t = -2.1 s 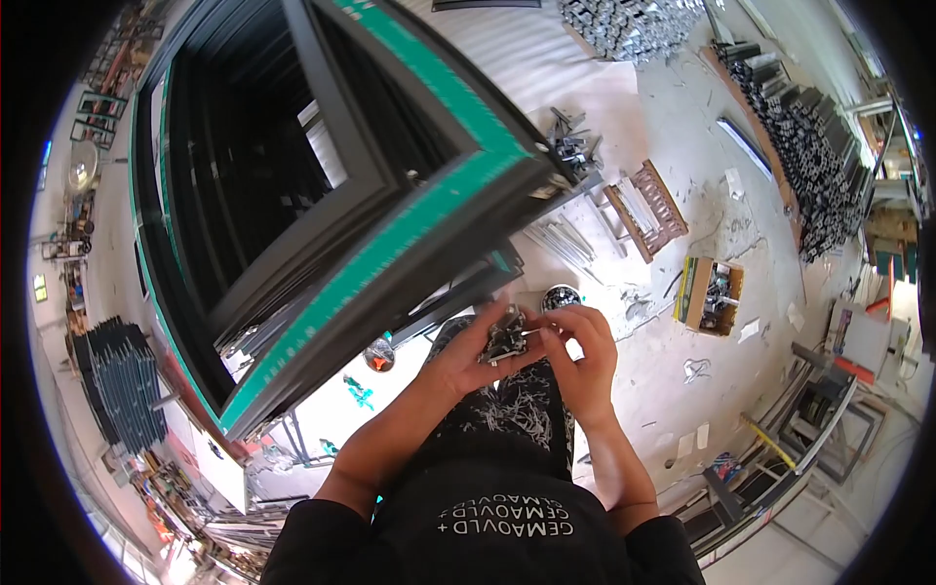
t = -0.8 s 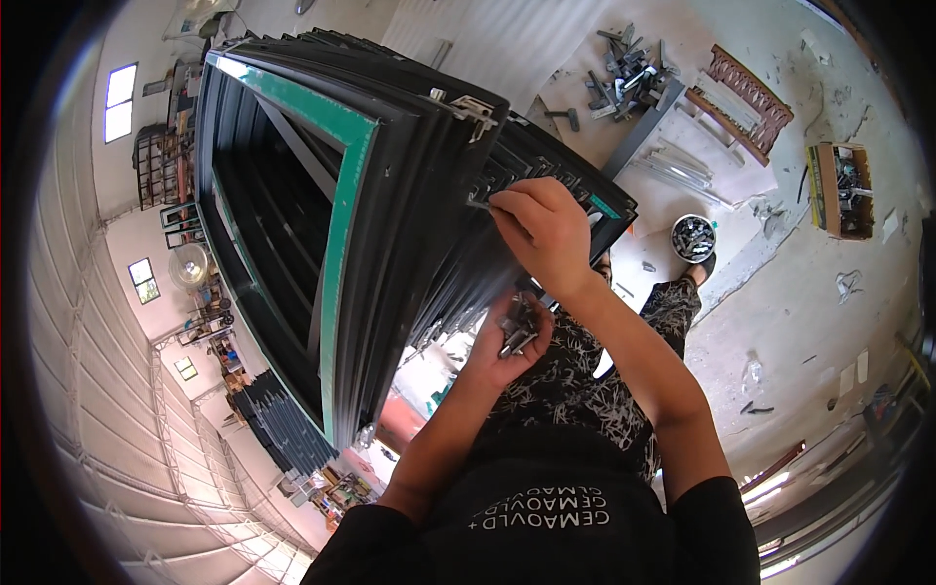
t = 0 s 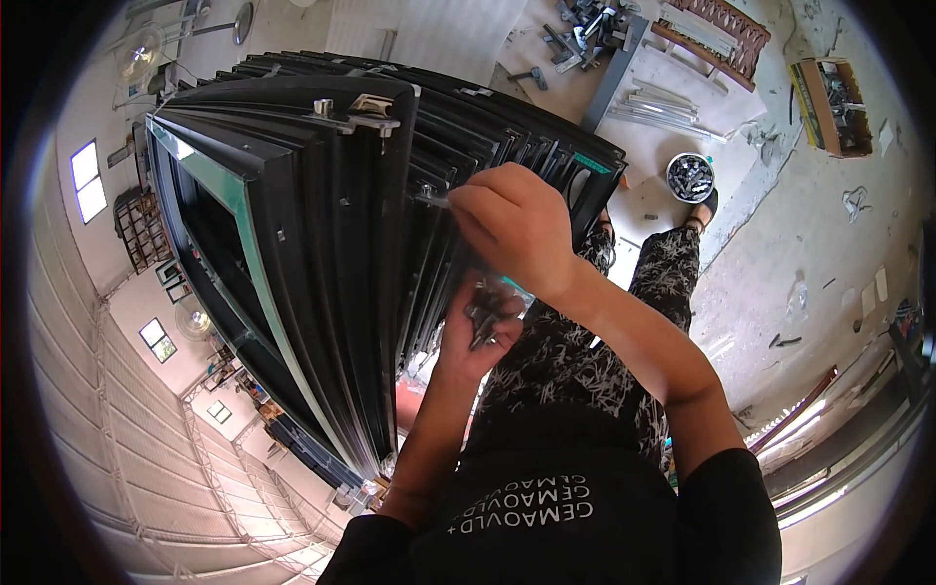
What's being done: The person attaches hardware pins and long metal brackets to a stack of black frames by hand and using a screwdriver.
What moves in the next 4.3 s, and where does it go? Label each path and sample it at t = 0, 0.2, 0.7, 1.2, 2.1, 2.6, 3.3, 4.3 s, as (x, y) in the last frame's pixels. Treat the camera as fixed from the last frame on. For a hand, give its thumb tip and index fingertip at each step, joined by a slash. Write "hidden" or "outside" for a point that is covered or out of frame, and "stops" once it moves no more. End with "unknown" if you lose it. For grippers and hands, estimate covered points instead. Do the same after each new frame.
handful of metal hinge pins: (487, 314) (494, 320) (507, 298) (518, 284) (513, 310) (516, 311) (526, 270) (558, 276)
silver hinge pin: hidden hidden hidden (570, 246) (465, 174) (462, 177) (436, 180) (436, 180)
left hand: (469, 275)/(490, 283) (479, 277)/(501, 284) (485, 260)/(515, 264) (490, 246)/(510, 261) (497, 279)/(521, 275) (499, 280)/(525, 276) (510, 241)/(526, 253) (544, 249)/(564, 247)
right hand: (467, 215)/(462, 200) (461, 214)/(454, 203) (549, 257)/(545, 237) (572, 257)/(577, 240) (467, 188)/(472, 177) (467, 188)/(471, 180) (525, 196)/(538, 172) (537, 186)/(537, 177)

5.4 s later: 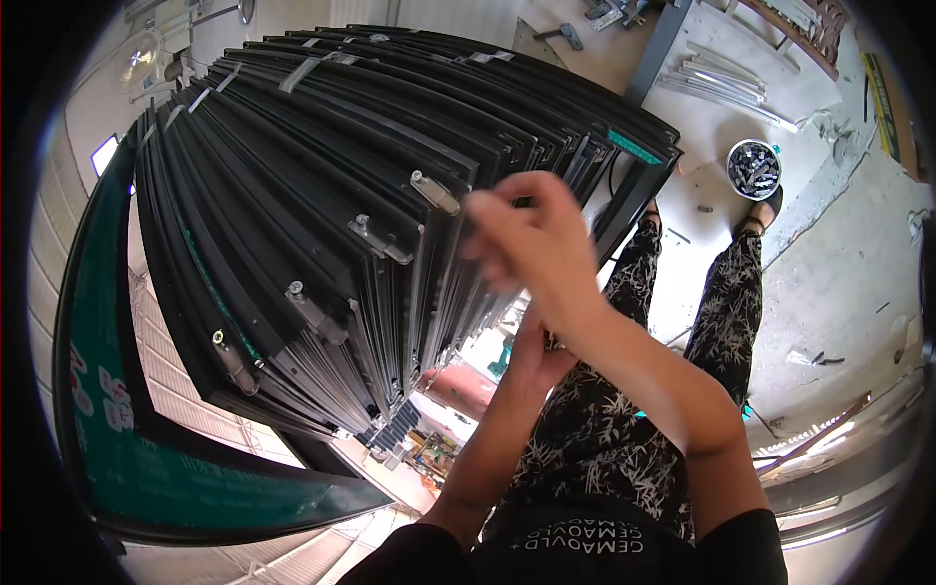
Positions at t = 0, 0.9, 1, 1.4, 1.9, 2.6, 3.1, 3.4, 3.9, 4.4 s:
handful of metal hinge pins: (553, 339) hidden hidden hidden hidden (563, 280) (579, 273) (580, 287) (568, 285) (572, 295)
silver hinge pin: (434, 192) (426, 184) (420, 187) (442, 210) (441, 209) (424, 198) stops
silver hinge pin: hidden hidden hidden hidden hidden hidden (599, 260) (568, 206) (525, 167) (493, 150)
left hand: (550, 293)/(570, 302) (560, 267)/(576, 263) (558, 275)/(576, 267) (549, 273)/(578, 255) (563, 289)/(581, 276) (531, 256)/(564, 245) (554, 244)/(582, 236) (546, 254)/(574, 246) (545, 262)/(568, 259) (556, 260)/(575, 257)
right hand: (479, 200)/(494, 206) (468, 235)/(450, 197) (470, 236)/(452, 201) (497, 261)/(476, 225) (486, 258)/(477, 238) (608, 275)/(606, 250) (616, 278)/(600, 239) (581, 224)/(576, 192) (535, 185)/(542, 174) (506, 180)/(522, 147)

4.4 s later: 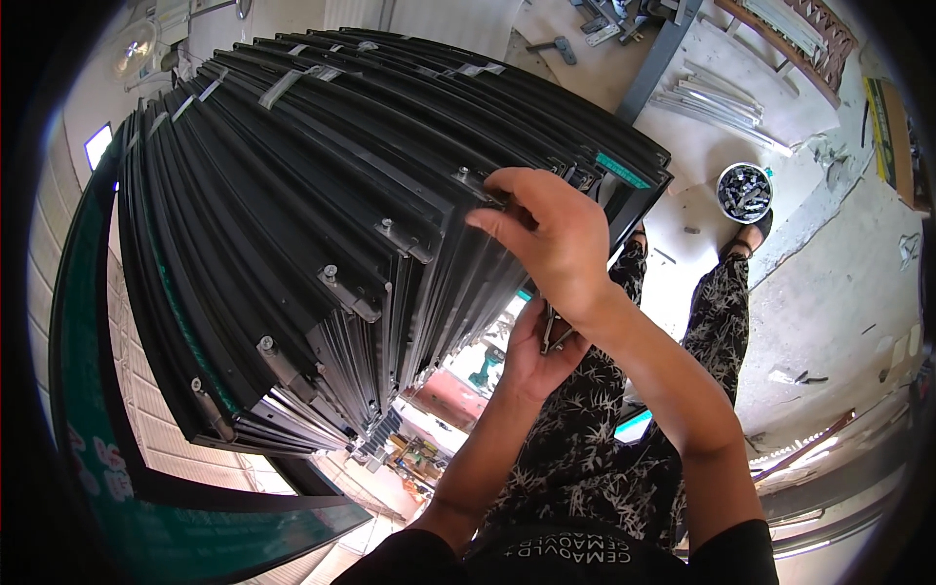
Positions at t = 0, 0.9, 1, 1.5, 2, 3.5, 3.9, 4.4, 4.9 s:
handful of metal hinge pins: (554, 328) (608, 286) (616, 298) (615, 348) (594, 340) (598, 303) (610, 333) (600, 327) (597, 322)
silver hinge pin: hidden (656, 267) (663, 255) (523, 194) (515, 192) (504, 185) stops
silver hinge pin: hidden hidden hidden hidden hidden (589, 221) (541, 183) stops
left hand: (539, 292)/(558, 290) (588, 266)/(613, 258) (595, 273)/(621, 271) (605, 324)/(627, 321) (585, 316)/(605, 312) (583, 279)/(591, 264) (599, 306)/(614, 310) (591, 299)/(607, 303) (590, 295)/(604, 300)
right hand: (489, 216)/(507, 181) (647, 281)/(652, 260) (656, 264)/(661, 244) (540, 207)/(540, 192) (536, 209)/(537, 201) (595, 235)/(593, 230) (544, 185)/(552, 187) (546, 176)/(553, 182) (549, 183)/(556, 188)

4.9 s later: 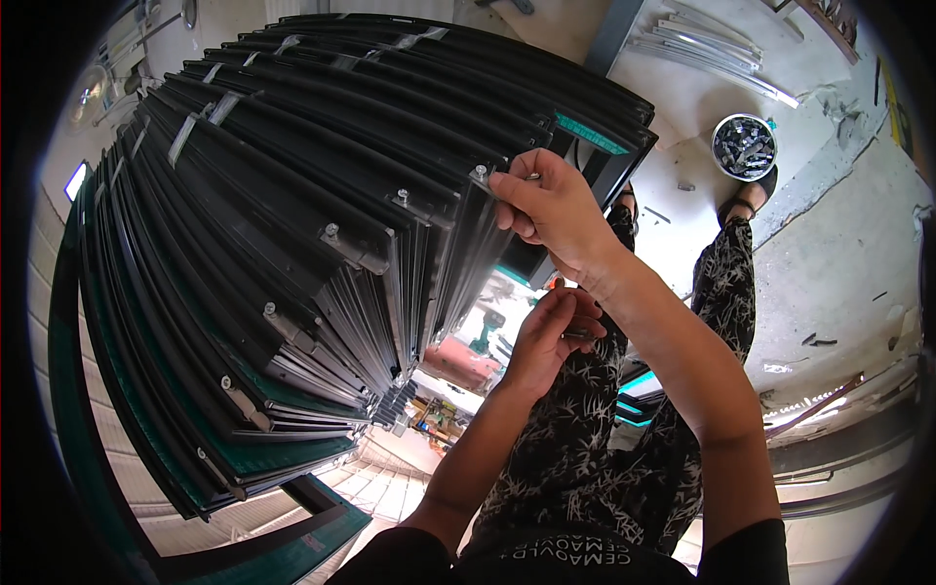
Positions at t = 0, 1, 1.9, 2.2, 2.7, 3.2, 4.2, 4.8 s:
handful of metal hinge pins: (576, 329) (593, 331) (584, 310) (576, 278) hidden hidden hidden hidden
silver hinge pin: (484, 180) (483, 182) (460, 161) stops
silver hinge pin: hidden hidden hidden hidden (606, 256) (543, 174) (535, 174) (524, 167)
left hand: (566, 298)/(584, 300) (584, 301)/(601, 302) (574, 286)/(586, 279) (562, 272)/(567, 255) (577, 263)/(587, 250) (552, 271)/(574, 271) (574, 274)/(587, 277) (576, 273)/(587, 274)
right hand: (495, 179)/(507, 181) (494, 176)/(504, 178) (502, 178)/(511, 153) (599, 265)/(600, 246) (616, 261)/(621, 254) (555, 173)/(560, 193) (544, 170)/(552, 188) (533, 166)/(541, 190)

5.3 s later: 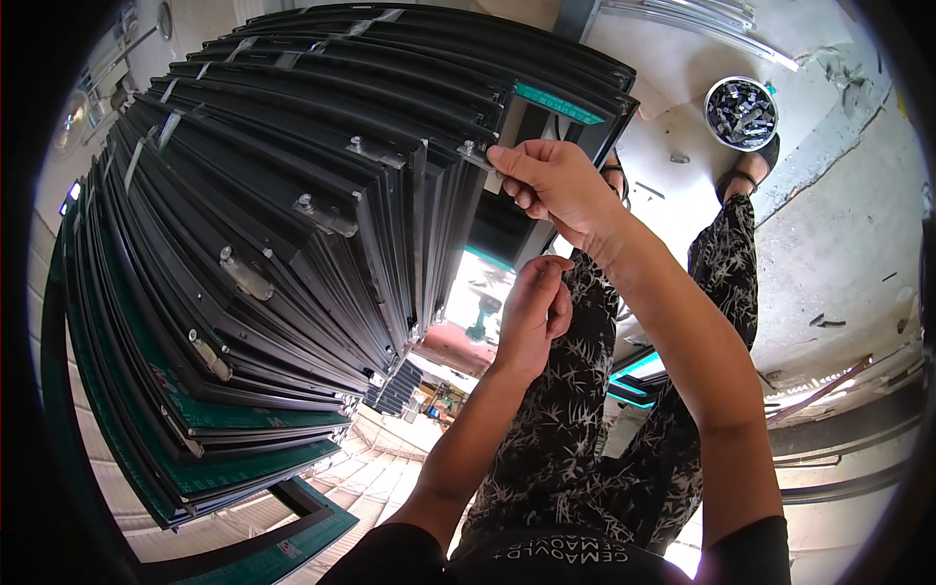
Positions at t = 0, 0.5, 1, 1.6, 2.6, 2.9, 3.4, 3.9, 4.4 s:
silver hinge pin: (475, 155) (469, 151) (454, 143) stops
silver hinge pin: hidden hidden (530, 245) (552, 153) (486, 131) (477, 130) (462, 116) stops
left hand: (552, 268)/(568, 267) (548, 265)/(564, 265) (510, 237)/(526, 213) (498, 213)/(505, 195) (477, 240)/(462, 214) (474, 240)/(462, 215) (471, 236)/(460, 213) (466, 234)/(446, 219) (489, 224)/(455, 216)
right hand: (491, 151)/(505, 175) (487, 138)/(500, 169) (562, 178)/(566, 175) (565, 170)/(572, 171) (494, 137)/(493, 160) (488, 134)/(486, 157) (484, 135)/(485, 152) (664, 186)/(664, 187) (684, 161)/(687, 163)

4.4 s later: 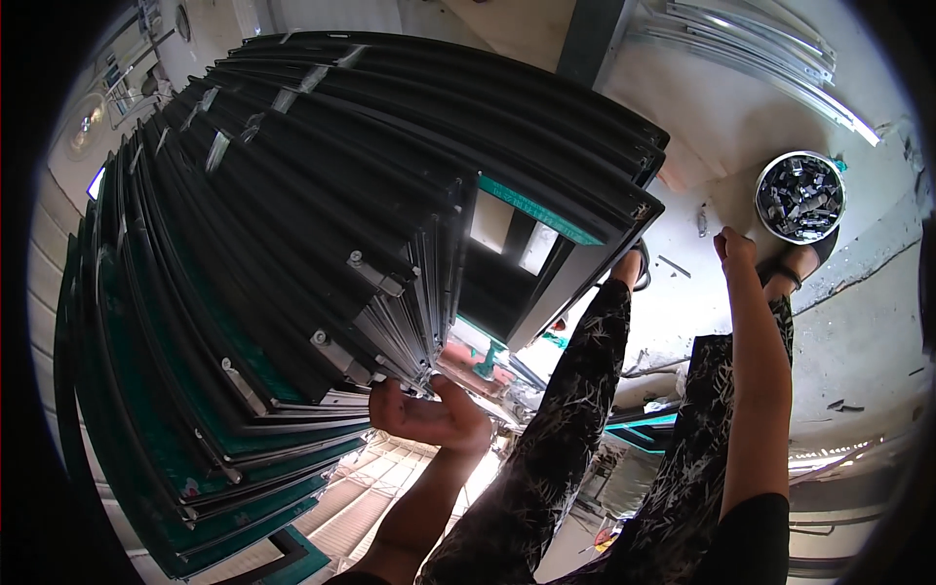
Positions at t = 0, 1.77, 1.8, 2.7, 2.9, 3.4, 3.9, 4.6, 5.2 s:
silver hinge pin: (702, 221) (473, 185) (473, 185) (450, 181) (445, 170) (376, 268) (376, 268) (376, 268) hidden
left hand: (436, 373)/(391, 373) (437, 374)/(385, 375) (437, 373)/(386, 375) (435, 373)/(382, 376) (437, 370)/(385, 374) (438, 355)/(396, 356) (439, 334)/(403, 338) (439, 327)/(402, 329) (741, 256)/(735, 230)
right hand: (722, 225)/(724, 226) (483, 209)/(482, 198) (483, 208)/(482, 199) (455, 210)/(465, 195) (455, 203)/(465, 179) (630, 365)/(635, 353) (589, 525)/(593, 518) outside (840, 233)/(838, 230)

